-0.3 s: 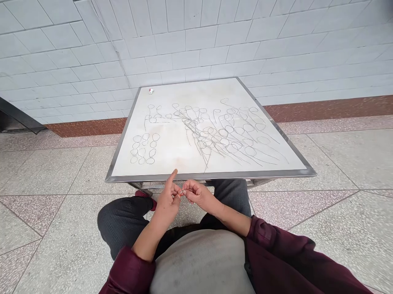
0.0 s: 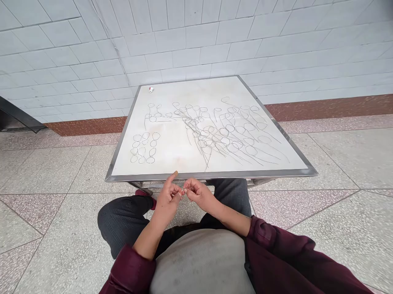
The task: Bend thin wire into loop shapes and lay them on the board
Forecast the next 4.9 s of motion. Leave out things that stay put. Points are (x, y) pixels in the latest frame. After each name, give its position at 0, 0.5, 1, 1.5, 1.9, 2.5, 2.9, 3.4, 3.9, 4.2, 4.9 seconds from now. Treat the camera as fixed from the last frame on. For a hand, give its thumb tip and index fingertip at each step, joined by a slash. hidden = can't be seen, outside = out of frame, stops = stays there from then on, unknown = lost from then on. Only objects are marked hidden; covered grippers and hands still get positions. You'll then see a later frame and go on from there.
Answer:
thin dark wire: (184, 190) (183, 192) (183, 191) (181, 193) (178, 196) (182, 193) (182, 192) (180, 194) (174, 196) (172, 196) (168, 187)
left hand: (183, 192)/(177, 173) (185, 192)/(176, 175) (180, 188)/(171, 176) (178, 188)/(171, 177) (177, 191)/(173, 180) (185, 195)/(175, 181) (182, 194)/(174, 181) (180, 197)/(175, 185) (175, 196)/(168, 181) (173, 195)/(167, 182) (168, 193)/(162, 182)
right hand: (183, 191)/(185, 190) (184, 189)/(186, 190) (185, 187)/(186, 188) (183, 190)/(185, 191) (180, 197)/(182, 198) (181, 189)/(184, 191) (182, 190)/(182, 191) (180, 194)/(182, 194) (174, 194)/(175, 194) (174, 195)/(175, 195) (175, 181)/(174, 179)

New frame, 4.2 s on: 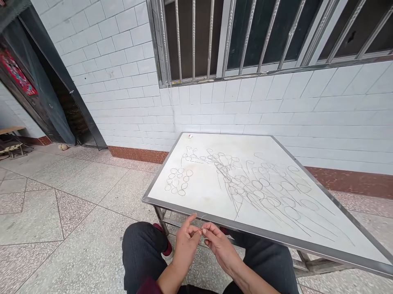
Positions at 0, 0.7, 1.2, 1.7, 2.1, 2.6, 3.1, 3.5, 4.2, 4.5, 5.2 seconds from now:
thin dark wire: (201, 230) (199, 219) (200, 199) (194, 191) (193, 189) stops
thin dark wire: (241, 203) (241, 203) (241, 203) (241, 203) (241, 203) (241, 203) (241, 203) (241, 203) (241, 203) (252, 205) (214, 214)
left hand: (202, 230)/(197, 215) (198, 225)/(193, 213) (186, 222)/(185, 215) (191, 241)/(188, 239) (190, 245)/(189, 243) (186, 246)/(187, 246) (187, 245)/(187, 247) (193, 247)/(191, 243) (194, 246)/(193, 245) (196, 246)/(194, 245) (213, 215)/(211, 203)
right hand: (203, 229)/(204, 231) (207, 215)/(205, 214) (204, 192)/(206, 192) (197, 184)/(197, 183) (199, 184)/(197, 182) (205, 189)/(199, 185) (208, 224)/(200, 211) (239, 210)/(232, 206) (248, 206)/(250, 204) (256, 208)/(255, 210) (216, 220)/(214, 222)

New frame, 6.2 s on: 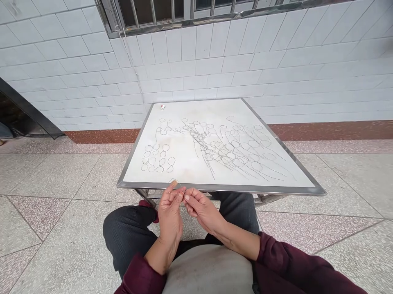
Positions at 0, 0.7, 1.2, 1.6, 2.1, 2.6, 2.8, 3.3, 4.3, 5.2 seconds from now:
thin dark wire: (184, 194) (180, 197) (179, 199) (184, 198) (186, 201) (189, 203) (189, 202) (188, 199) (187, 199) (184, 208)
left hand: (181, 192)/(175, 183) (176, 191)/(169, 182) (175, 193)/(166, 180) (179, 195)/(170, 181) (182, 202)/(171, 182) (186, 203)/(175, 183) (187, 203)/(176, 182) (187, 200)/(175, 182) (183, 199)/(177, 184) (179, 204)/(171, 185)
right hand: (186, 195)/(186, 199) (185, 210)/(181, 203) (192, 210)/(185, 209) (196, 193)/(191, 191) (195, 203)/(183, 203) (194, 203)/(188, 204) (193, 202)/(187, 204) (192, 199)/(187, 200) (192, 202)/(187, 198) (187, 208)/(187, 204)

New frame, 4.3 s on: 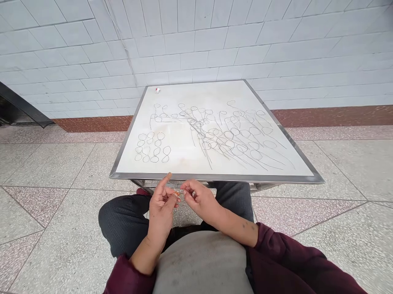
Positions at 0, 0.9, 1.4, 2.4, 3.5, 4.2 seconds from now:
thin dark wire: (181, 193) (178, 200) (179, 206) (178, 186) (175, 189) (177, 191)
left hand: (178, 192)/(171, 176) (172, 198)/(165, 177) (181, 207)/(169, 178) (175, 190)/(171, 179) stops
right hand: (186, 194)/(182, 190) (181, 201)/(182, 197) (180, 207)/(177, 198) (184, 188)/(182, 184) (179, 194)/(180, 193) (177, 194)/(182, 195)

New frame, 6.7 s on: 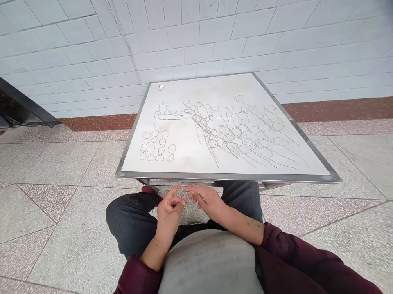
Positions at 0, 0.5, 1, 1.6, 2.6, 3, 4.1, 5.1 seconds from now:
thin dark wire: (184, 194) (186, 194) (186, 181) (181, 159) (182, 155) stops
thin dark wire: (212, 153) (212, 153) (212, 153) (212, 153) (212, 153) (212, 153) (219, 141) (219, 160)
left hand: (187, 201)/(182, 186) (187, 200)/(181, 187) (180, 188)/(179, 181) (179, 197)/(177, 191) (181, 207)/(179, 205) (183, 207)/(180, 206) (182, 207)/(180, 204) (188, 195)/(189, 195)
right hand: (192, 193)/(183, 193) (191, 190)/(186, 190) (192, 178)/(187, 177) (186, 150)/(181, 150) (198, 176)/(190, 175) (215, 164)/(217, 163) (227, 151)/(223, 151) (224, 173)/(222, 174)

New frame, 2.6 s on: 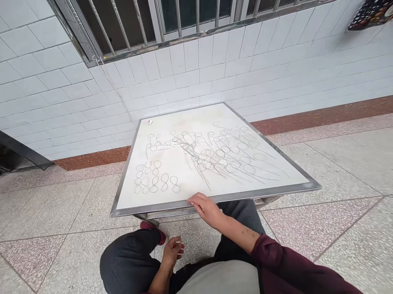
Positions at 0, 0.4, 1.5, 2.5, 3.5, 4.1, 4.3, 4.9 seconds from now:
thin dark wire: (203, 176) (203, 176) (207, 167) (210, 186) (191, 207) (189, 207) (189, 207) (190, 210)
left hand: (185, 242)/(182, 240) (186, 243)/(183, 242) (184, 242)/(183, 238) (188, 227)/(190, 226) (193, 214)/(195, 211) (189, 214)/(183, 203) (189, 215)/(183, 202) (191, 217)/(185, 203)
right hand: (194, 204)/(186, 204) (209, 188)/(211, 187) (216, 176)/(213, 176) (217, 198)/(216, 198) (193, 204)/(191, 202) (193, 203)/(193, 207) stops

